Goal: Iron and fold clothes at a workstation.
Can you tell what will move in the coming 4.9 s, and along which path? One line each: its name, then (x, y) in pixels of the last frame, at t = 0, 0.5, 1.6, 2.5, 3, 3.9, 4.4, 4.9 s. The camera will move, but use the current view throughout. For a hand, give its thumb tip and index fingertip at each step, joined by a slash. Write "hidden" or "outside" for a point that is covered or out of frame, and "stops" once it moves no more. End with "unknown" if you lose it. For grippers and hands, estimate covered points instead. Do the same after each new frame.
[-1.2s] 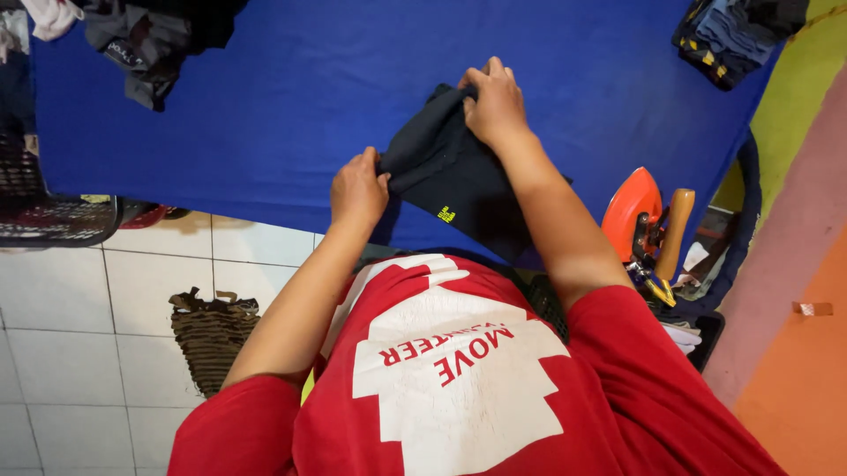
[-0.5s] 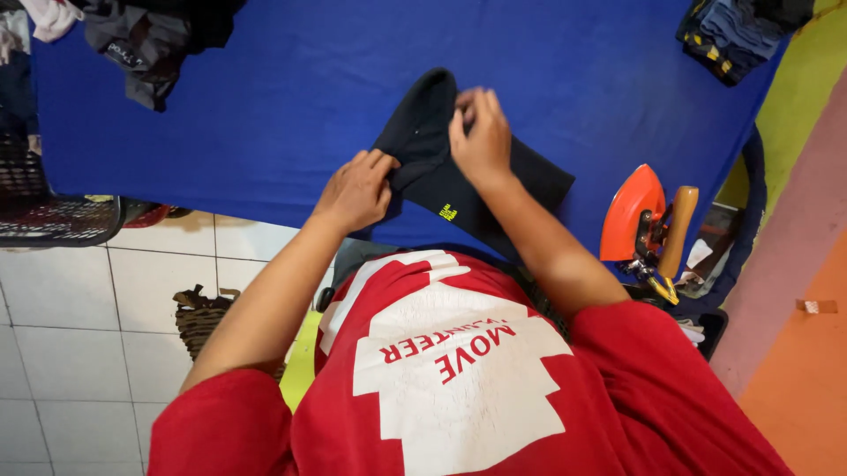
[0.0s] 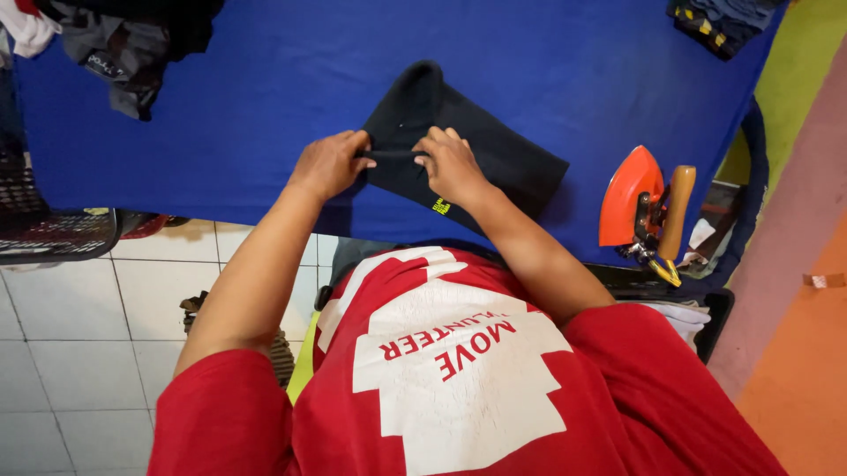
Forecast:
dark folded polo shirt with yellow logo: (463, 152) (458, 158) (455, 159) (465, 157) (465, 157) (410, 137) (442, 197) (527, 436)
orange iron with wooden handle: (643, 208) (643, 208) (631, 205) (459, 112) (485, 172) (619, 173) stops
left hand: (375, 164)/(367, 150) (367, 164)/(354, 142) (417, 137)/(403, 71) (247, 248)/(237, 242) (268, 249)/(260, 251) (407, 200)/(400, 195) (389, 193)/(392, 192) (530, 360)/(530, 358)
right hand: (421, 161)/(416, 153) (430, 140)/(432, 110) (647, 195)/(657, 201) (443, 113)/(459, 97) (488, 165)/(504, 150) (498, 141)/(505, 130) (512, 230)/(509, 217) outside/(577, 473)

